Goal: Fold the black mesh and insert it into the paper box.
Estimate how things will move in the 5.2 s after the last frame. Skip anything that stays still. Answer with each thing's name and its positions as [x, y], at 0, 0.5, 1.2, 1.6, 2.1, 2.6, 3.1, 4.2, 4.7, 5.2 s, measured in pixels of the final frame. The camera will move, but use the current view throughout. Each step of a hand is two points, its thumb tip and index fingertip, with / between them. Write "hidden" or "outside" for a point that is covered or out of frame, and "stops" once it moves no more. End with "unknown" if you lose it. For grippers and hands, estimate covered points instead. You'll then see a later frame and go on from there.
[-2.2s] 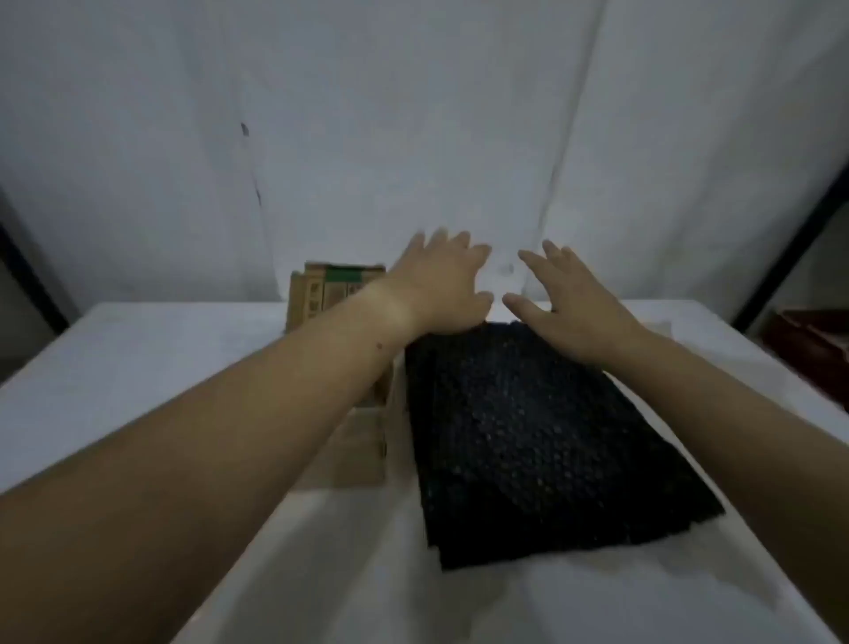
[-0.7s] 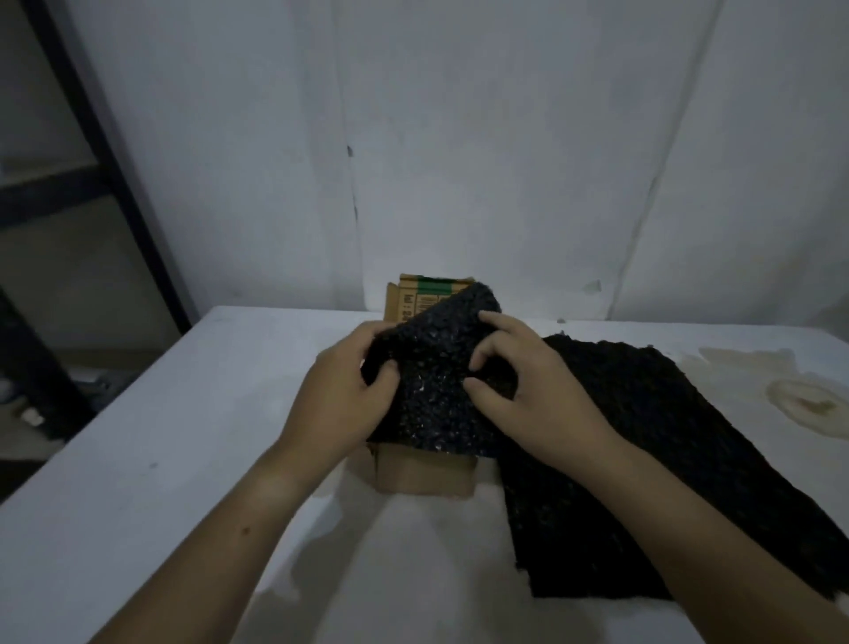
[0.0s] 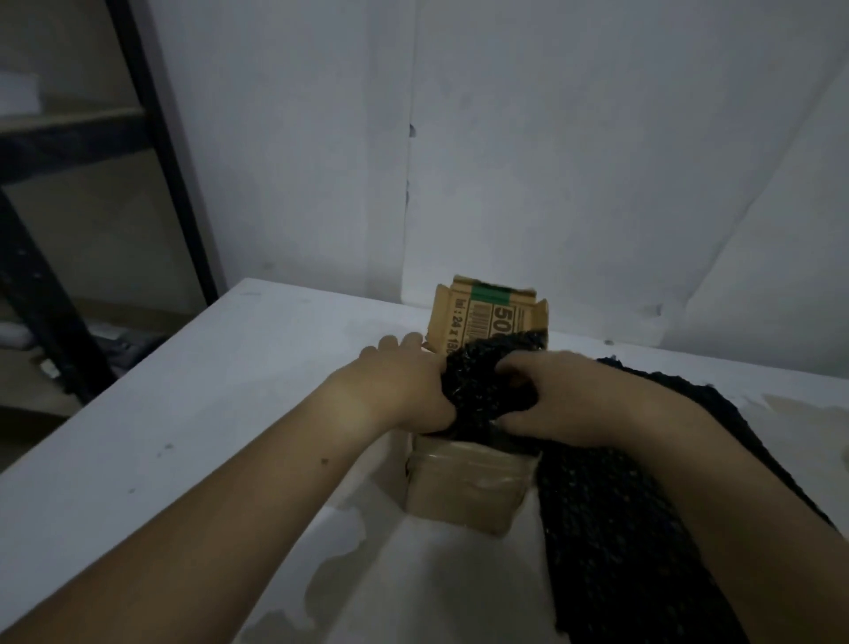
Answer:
black mesh sheet: [483, 385] [481, 401] [477, 413] [482, 416] [490, 423] [476, 419] [485, 418] [486, 410] [487, 411] [481, 420]
left hand: [448, 401]/[441, 364] [454, 418]/[470, 380] [464, 425]/[449, 421] [466, 422]/[463, 401] [465, 393]/[464, 377] [446, 474]/[422, 478] [435, 423]/[458, 406] [462, 425]/[470, 383] [465, 421]/[470, 394] [620, 571]/[662, 543]
right hand: [492, 418]/[488, 369] [492, 414]/[485, 364] [485, 406]/[485, 374] [495, 401]/[481, 374] [518, 473]/[528, 454] [506, 487]/[506, 468] [516, 423]/[501, 389] [491, 446]/[484, 381] [491, 444]/[483, 373] [648, 574]/[642, 483]

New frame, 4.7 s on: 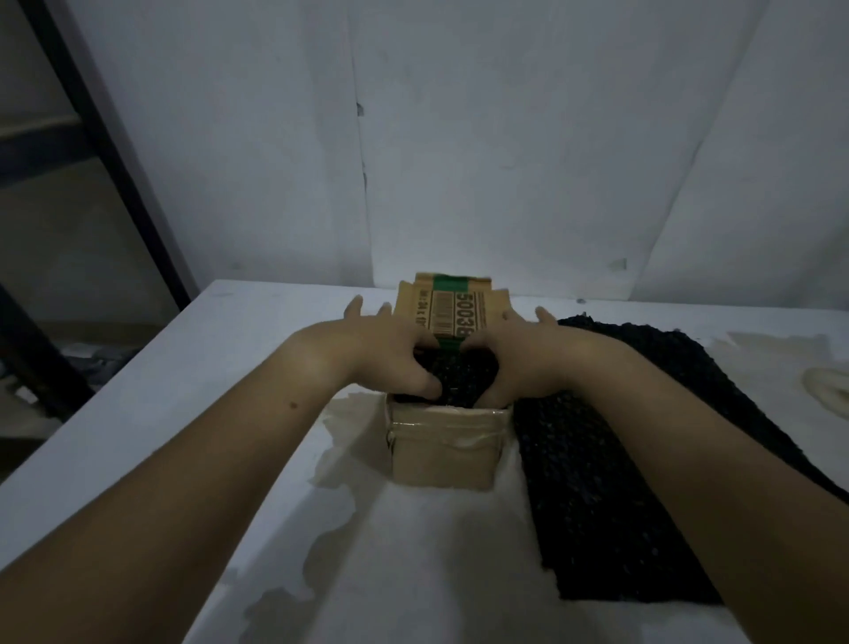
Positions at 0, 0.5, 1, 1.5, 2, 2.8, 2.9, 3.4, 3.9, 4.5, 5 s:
black mesh sheet: [624, 458] [624, 458] [694, 418] [501, 307] [446, 353] [439, 356] [446, 359] [446, 369] [444, 367] [460, 378] [462, 380]
left hand: [437, 388]/[444, 363] [594, 506]/[631, 475] [591, 436]/[616, 433] [411, 354]/[411, 351] [443, 398]/[437, 335] [454, 394]/[439, 326] [457, 394]/[445, 356] [451, 389]/[443, 345] [449, 389]/[432, 325] [460, 386]/[426, 398] [454, 385]/[427, 392]
right hand: [466, 406]/[454, 341] [623, 506]/[613, 425] [658, 498]/[670, 484] [531, 402]/[524, 379] [462, 391]/[471, 358] [461, 379]/[457, 341] [462, 379]/[463, 356] [472, 366]/[472, 333] [462, 386]/[457, 361] [480, 393]/[444, 343] [487, 373]/[485, 353]

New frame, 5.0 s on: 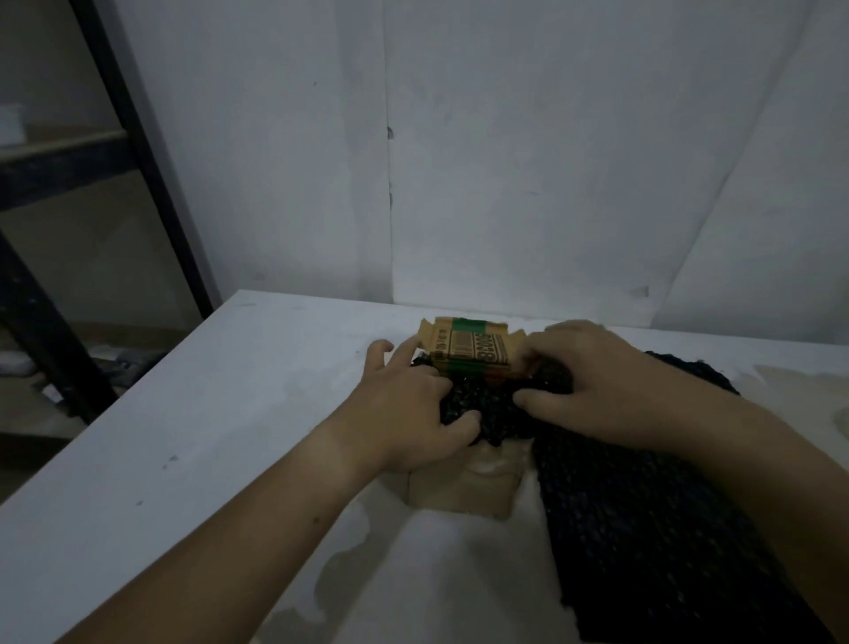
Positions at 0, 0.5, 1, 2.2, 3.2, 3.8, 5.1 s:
black mesh sheet: [488, 406] [480, 405] [464, 406] [472, 402] [474, 406] [471, 403] [455, 401]
left hand: [476, 409]/[446, 414] [473, 402]/[467, 371] [410, 467]/[432, 436] [429, 380]/[447, 379] [449, 434]/[450, 395] [431, 416]/[453, 374] [642, 568]/[646, 528]
right hand: [510, 399]/[508, 378] [505, 474]/[519, 465] [505, 476]/[521, 472] [511, 412]/[488, 388] [483, 449]/[465, 375] [507, 424]/[492, 372] [698, 597]/[671, 507]

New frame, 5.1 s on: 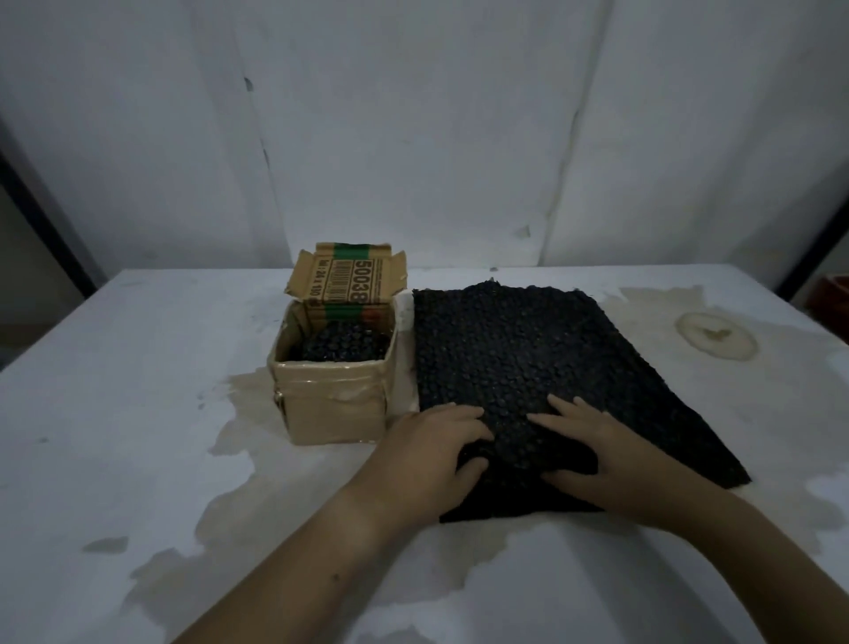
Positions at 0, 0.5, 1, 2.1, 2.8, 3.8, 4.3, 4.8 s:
black mesh sheet: [547, 385] [531, 348] [510, 247] [372, 281] [356, 287] [350, 314] [344, 319] [341, 349]
small open cardboard box: [336, 376] [336, 376] [332, 386] [300, 390] stops
left hand: [490, 456]/[499, 425] [471, 399]/[487, 355] [330, 357]/[306, 306] [288, 354]/[309, 305] [308, 355]/[320, 305] [298, 344]/[315, 315] [299, 348]/[316, 327] [295, 348]/[319, 305]
right hand: [539, 473]/[523, 406] [577, 391]/[562, 397] [547, 286]/[536, 322] [346, 330]/[353, 307] [351, 318]/[350, 283] [350, 332]/[366, 345] [342, 304]/[331, 263] [337, 339]/[306, 325]

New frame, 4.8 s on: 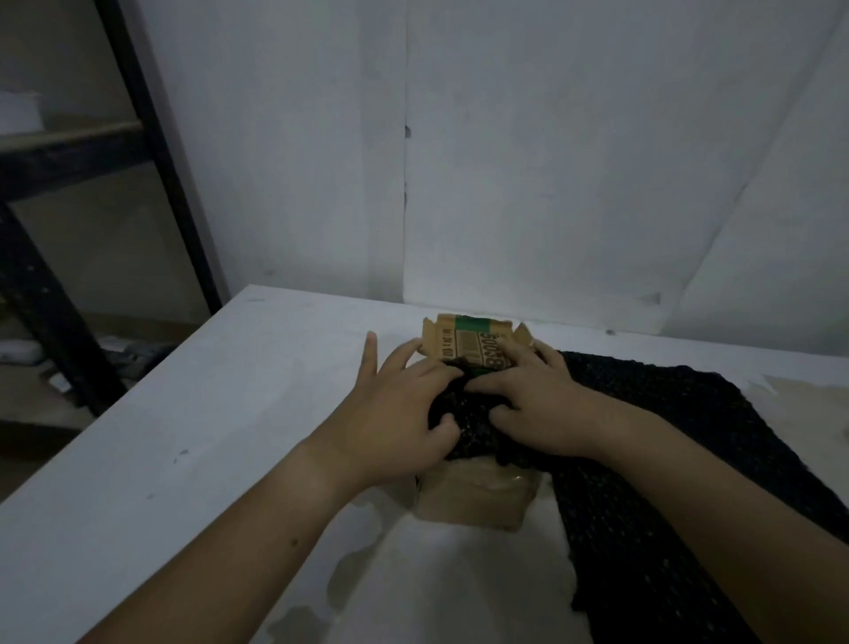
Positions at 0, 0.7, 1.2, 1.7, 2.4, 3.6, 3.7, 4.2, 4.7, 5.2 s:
black mesh sheet: [475, 409] [482, 418] [497, 416] [487, 419] [498, 423] [485, 419] [481, 419] [458, 412] [456, 416] [491, 413]
small open cardboard box: [478, 475] [478, 475] [478, 475] [478, 475] [478, 475] [478, 475] [478, 475] [470, 465] [475, 473] [516, 447]
left hand: [449, 411]/[469, 365] [460, 419]/[443, 427] [458, 422]/[469, 383] [464, 424]/[454, 425] [466, 424]/[465, 418] [455, 457]/[441, 437] [456, 455]/[441, 436] [458, 455]/[443, 425] [474, 463]/[435, 429] [461, 436]/[455, 401]
right hand: [485, 404]/[449, 382] [495, 404]/[504, 410] [530, 398]/[523, 377] [504, 407]/[507, 411] [542, 438]/[515, 436] [525, 495]/[536, 484] [515, 469]/[509, 438] [485, 464]/[468, 457] [474, 474]/[457, 437] [528, 422]/[504, 389]

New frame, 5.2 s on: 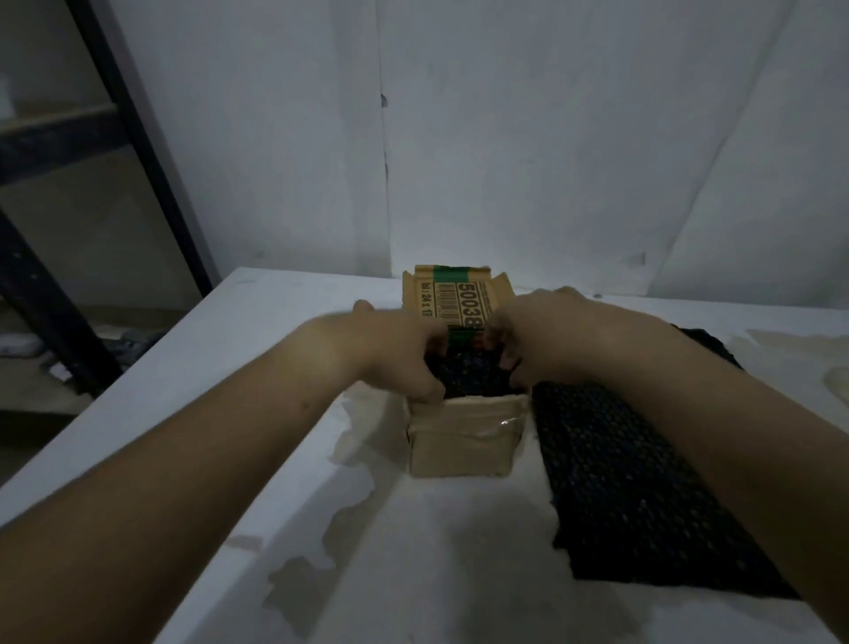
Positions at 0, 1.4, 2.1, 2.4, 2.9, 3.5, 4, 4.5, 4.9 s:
black mesh sheet: [643, 465] [643, 465] [643, 465] [643, 465] [691, 387] [542, 340] [450, 394] [462, 381] [459, 383]
left hand: [443, 393]/[438, 362] [444, 396]/[445, 373] [466, 358]/[465, 331] [513, 450]/[530, 404] [522, 470]/[538, 416] [443, 373]/[452, 353] [359, 294]/[370, 274] [443, 355]/[437, 282] [457, 389]/[444, 331]
right hand: [508, 377]/[485, 348] [496, 398]/[471, 352] [538, 382]/[523, 326] [619, 546]/[612, 439] [716, 415]/[688, 433] [522, 315]/[501, 352] [538, 326]/[536, 280] [494, 382]/[501, 336] [462, 366]/[472, 355]

